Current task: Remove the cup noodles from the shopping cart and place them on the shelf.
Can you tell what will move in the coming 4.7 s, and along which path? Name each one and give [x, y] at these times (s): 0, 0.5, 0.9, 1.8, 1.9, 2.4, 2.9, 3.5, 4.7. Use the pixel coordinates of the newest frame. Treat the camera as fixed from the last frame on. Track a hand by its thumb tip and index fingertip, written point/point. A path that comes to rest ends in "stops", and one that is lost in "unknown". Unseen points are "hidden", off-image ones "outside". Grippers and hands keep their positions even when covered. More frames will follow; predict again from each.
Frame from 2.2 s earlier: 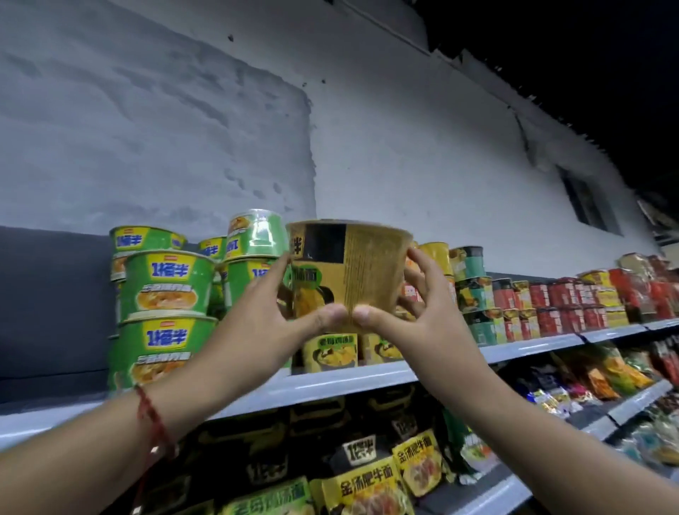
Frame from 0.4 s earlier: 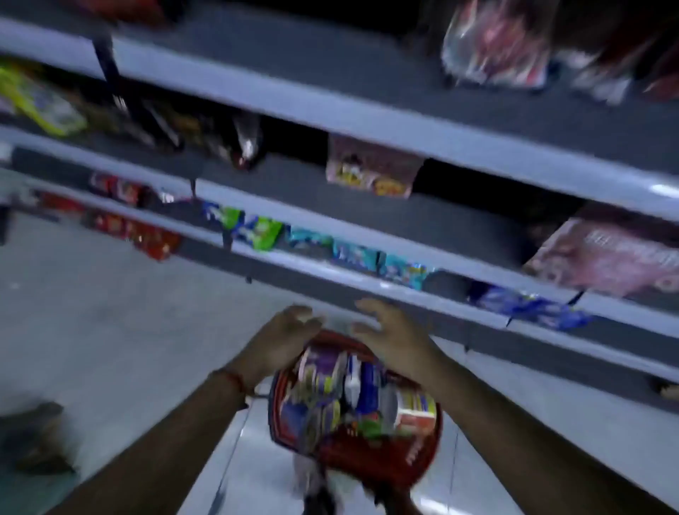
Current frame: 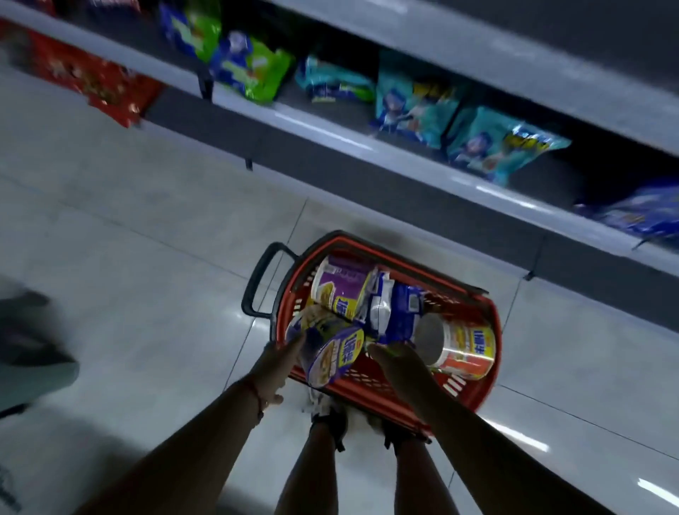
blue noodle cup: [326, 345] [318, 350] [308, 242] hidden hidden hidden hidden hidden hidden
left hand: [307, 332]/[291, 346] [315, 329]/[312, 335] [239, 234]/[201, 132] unknown
right hand: [364, 343]/[367, 352] [324, 334]/[343, 332] [288, 375]/[364, 246] unknown

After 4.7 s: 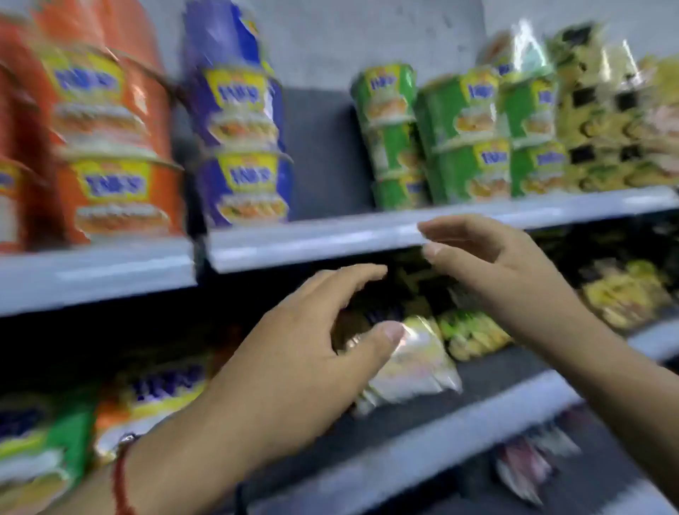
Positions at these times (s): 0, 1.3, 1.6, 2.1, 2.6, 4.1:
left hand: [398, 338]/[395, 267] outside outside outside unknown
right hand: [420, 254]/[410, 237] outside outside outside unknown

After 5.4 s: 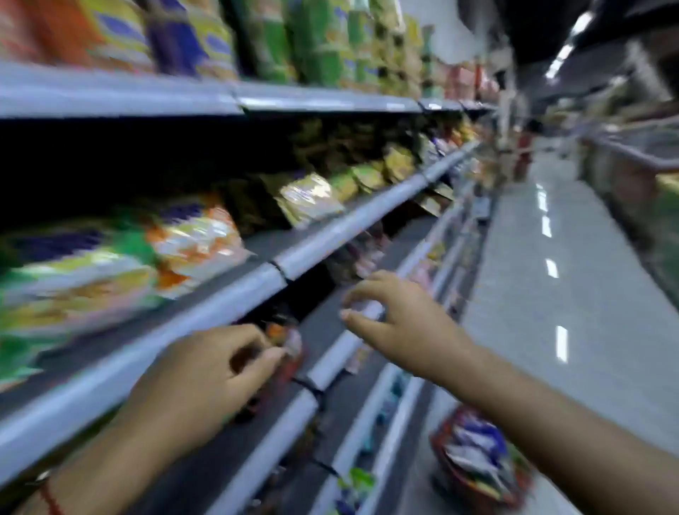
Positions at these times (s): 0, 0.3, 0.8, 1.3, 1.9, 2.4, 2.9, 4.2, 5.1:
orange noodle cup: [500, 399] [500, 399] [500, 399] [499, 393] [488, 378] [470, 271] [485, 180] hidden hidden
left hand: [286, 356]/[271, 362] [456, 390]/[441, 384] [497, 393]/[470, 366] [501, 381]/[487, 390] [486, 359]/[476, 369] [470, 258]/[459, 263] [511, 174]/[468, 153] unknown
right hand: [337, 314]/[342, 315] [507, 389]/[506, 389] [512, 393]/[542, 385] [508, 384]/[505, 393] [497, 361]/[493, 375] [480, 248]/[461, 269] [495, 153]/[459, 178] unknown

